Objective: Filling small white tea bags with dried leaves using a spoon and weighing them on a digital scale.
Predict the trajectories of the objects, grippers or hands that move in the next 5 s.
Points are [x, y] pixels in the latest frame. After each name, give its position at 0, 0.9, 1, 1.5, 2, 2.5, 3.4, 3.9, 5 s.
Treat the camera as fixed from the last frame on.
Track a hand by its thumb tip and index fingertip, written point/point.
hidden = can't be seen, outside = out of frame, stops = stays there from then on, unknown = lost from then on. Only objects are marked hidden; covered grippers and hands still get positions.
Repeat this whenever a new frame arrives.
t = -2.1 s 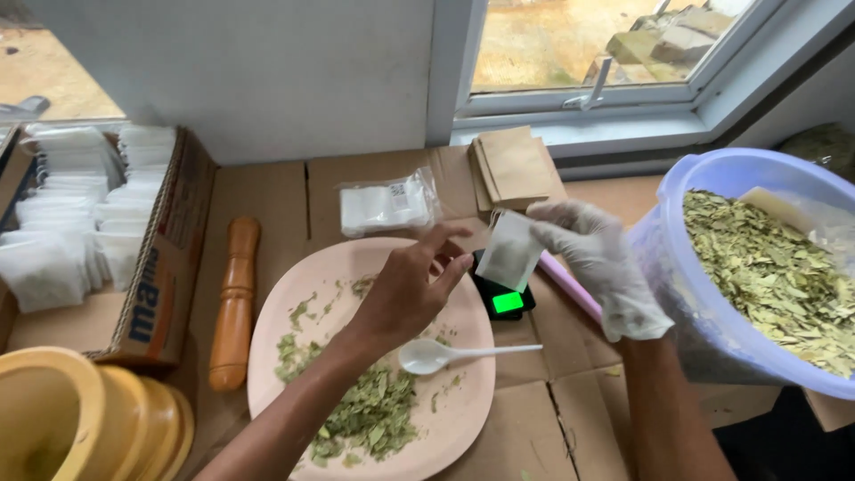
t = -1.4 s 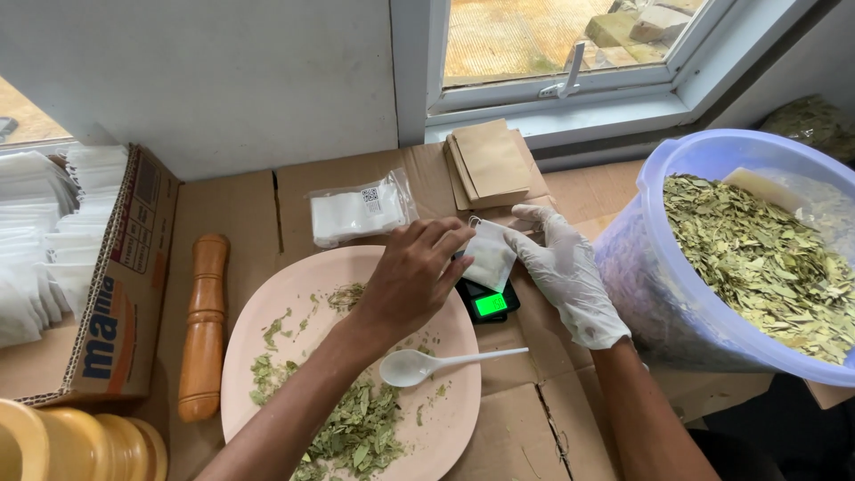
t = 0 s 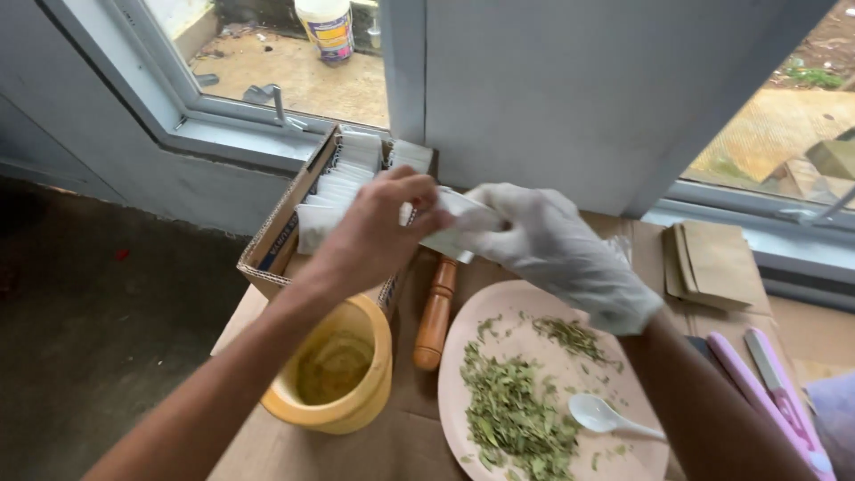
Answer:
filled white tea bag: [454, 223] [382, 234] [383, 234] [375, 236] [368, 238] stops
empty white tea bag: hidden hidden hidden hidden hidden hidden [614, 338] [572, 368] [576, 382]
left hand: [450, 223]/[435, 225] [378, 259]/[377, 183] [378, 259]/[376, 181] [440, 237]/[449, 173] [608, 288]/[609, 234] [615, 278]/[628, 252] [632, 332]/[628, 302] [569, 361]/[578, 314] [590, 390]/[595, 372]
right hand: [455, 236]/[463, 242] [376, 226]/[379, 213] [381, 224]/[383, 205] [477, 246]/[481, 231] [651, 276]/[646, 266] [607, 267]/[608, 272] [619, 324]/[623, 309] [589, 362]/[589, 353] [570, 386]/[573, 381]

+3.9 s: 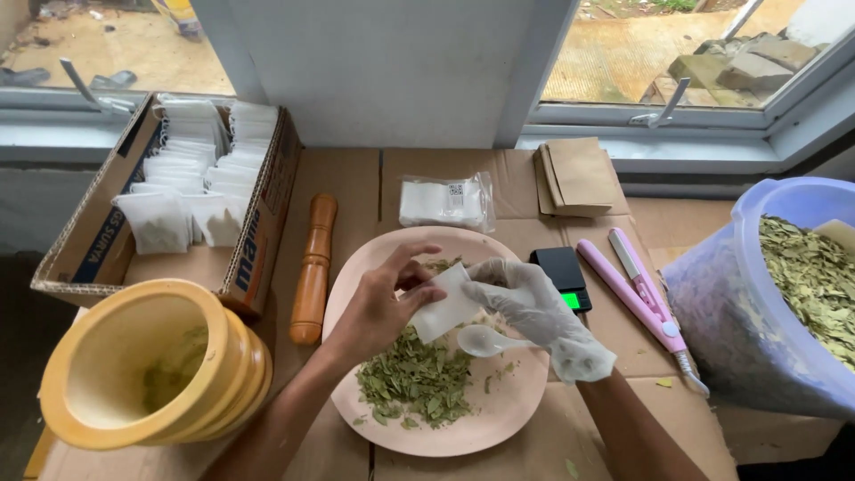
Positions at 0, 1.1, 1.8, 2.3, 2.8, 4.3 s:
left hand: [441, 297]/[442, 249] [457, 320]/[460, 301] [450, 313]/[451, 308] [450, 314]/[457, 315] [457, 326]/[464, 310] [461, 334]/[456, 302]
right hand: [458, 294]/[460, 285] [450, 321]/[453, 315] [465, 312]/[464, 320] [454, 326]/[455, 301] [465, 320]/[460, 308] [463, 310]/[466, 321]

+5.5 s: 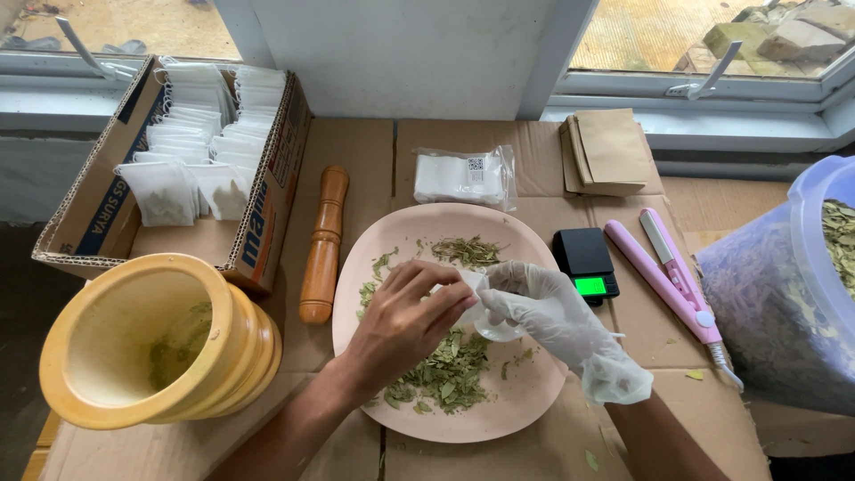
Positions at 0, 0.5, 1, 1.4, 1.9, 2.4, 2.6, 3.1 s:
right hand: [475, 301]/[475, 285] [485, 304]/[486, 291] [480, 299]/[483, 296] [478, 306]/[480, 301] [470, 294]/[466, 254] [479, 280]/[476, 243] [467, 290]/[468, 256] [474, 291]/[473, 268]

